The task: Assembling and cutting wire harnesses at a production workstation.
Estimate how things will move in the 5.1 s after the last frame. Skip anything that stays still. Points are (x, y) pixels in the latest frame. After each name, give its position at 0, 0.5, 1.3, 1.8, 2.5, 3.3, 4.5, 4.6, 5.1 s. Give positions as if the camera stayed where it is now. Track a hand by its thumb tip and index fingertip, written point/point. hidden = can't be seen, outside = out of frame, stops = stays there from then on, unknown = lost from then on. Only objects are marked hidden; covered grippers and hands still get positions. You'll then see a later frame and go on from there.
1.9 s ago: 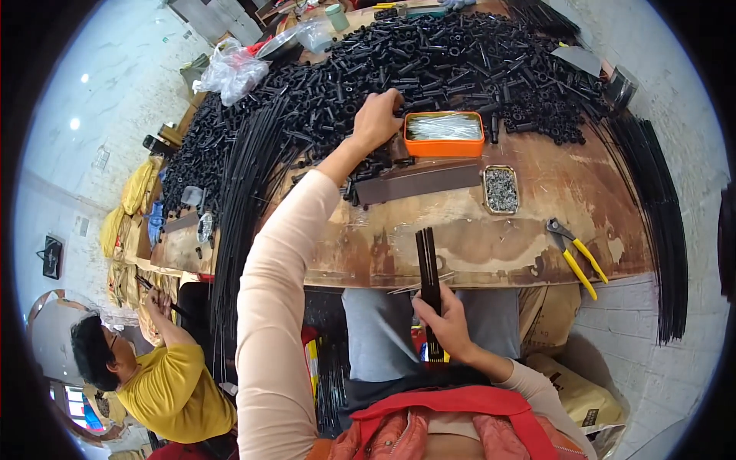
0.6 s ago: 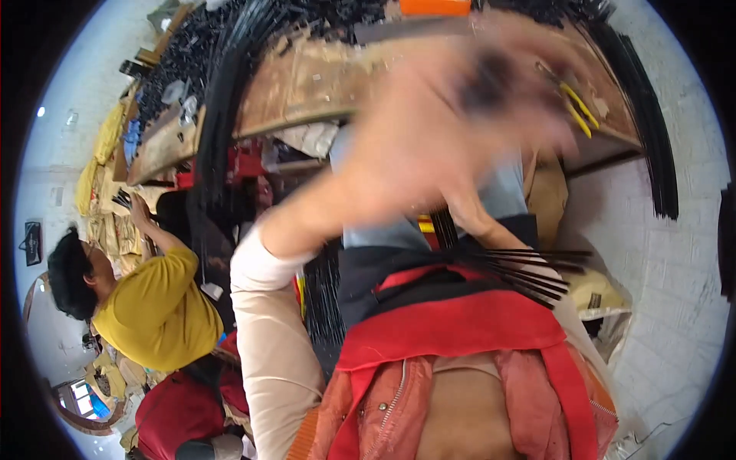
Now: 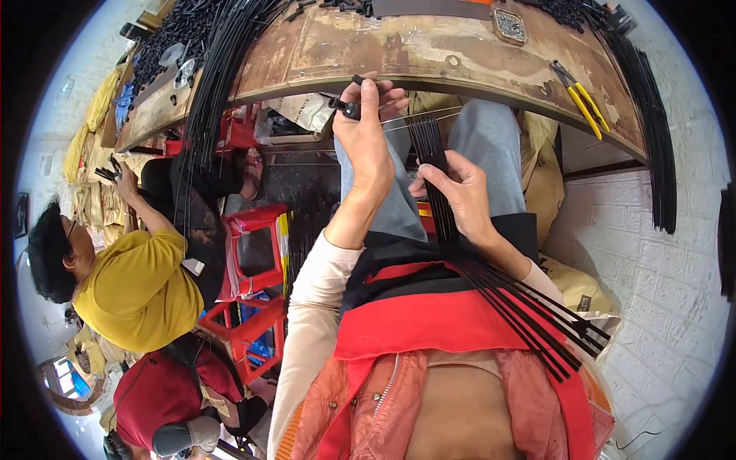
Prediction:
black plastic runner sleeve: (346, 108) (346, 130) (368, 136) (357, 147) (372, 144) (372, 149) (395, 83) stops
slim black plastic notch piece: (361, 83) (378, 111) (400, 113) (400, 114) (402, 115) (401, 117) hidden hidden hidden
left hand: (371, 83)/(381, 79) (374, 114)/(382, 109) (395, 120)/(403, 115) (395, 129)/(401, 116) (399, 132)/(404, 116) (398, 136)/(405, 120) (399, 96)/(409, 95) (398, 93)/(406, 89) (402, 100)/(391, 83)
right hand: (425, 166)/(421, 168) (429, 166)/(426, 169) (428, 166)/(427, 168) (422, 166)/(422, 165) (429, 158)/(417, 154) (425, 166)/(417, 161) (425, 160)/(408, 140) stops

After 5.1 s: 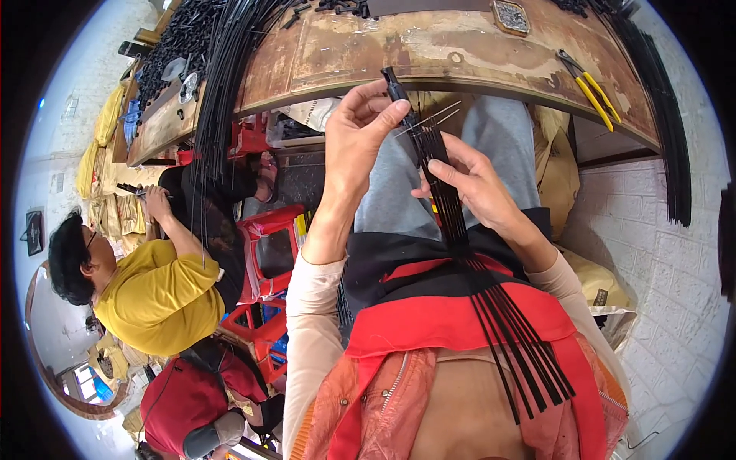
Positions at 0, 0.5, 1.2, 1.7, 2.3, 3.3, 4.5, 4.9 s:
bundle of black ribs threaded with wire: (457, 239) (458, 239) (459, 237) (460, 235) (434, 183) (414, 148) (410, 164) (410, 160)
black plastic runner sleeve: (396, 90) (402, 94) (398, 100) (399, 100) (386, 89) (364, 74) (391, 71) (387, 70)
left hand: (405, 105)/(393, 87) (408, 112)/(400, 91) (407, 137)/(373, 86) (406, 138)/(380, 90) (395, 135)/(386, 104) (373, 110)/(378, 87) (421, 120)/(415, 108) (422, 114)/(417, 103)

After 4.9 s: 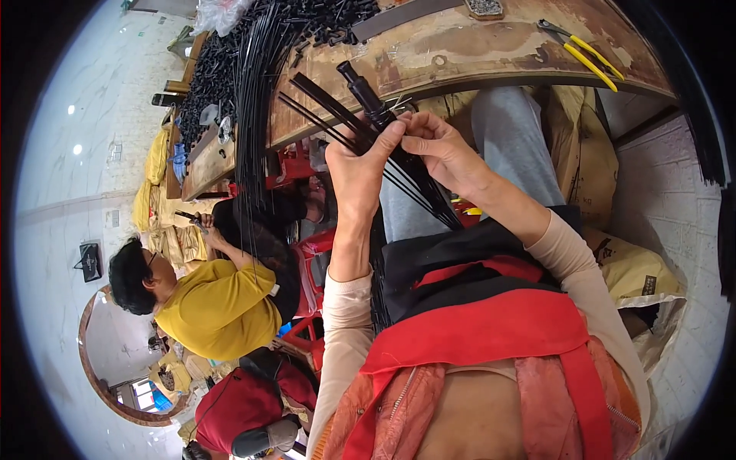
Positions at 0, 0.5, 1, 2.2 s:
right hand: (407, 140)/(410, 122) (407, 141)/(408, 133) (406, 139)/(398, 130) (412, 141)/(386, 138)

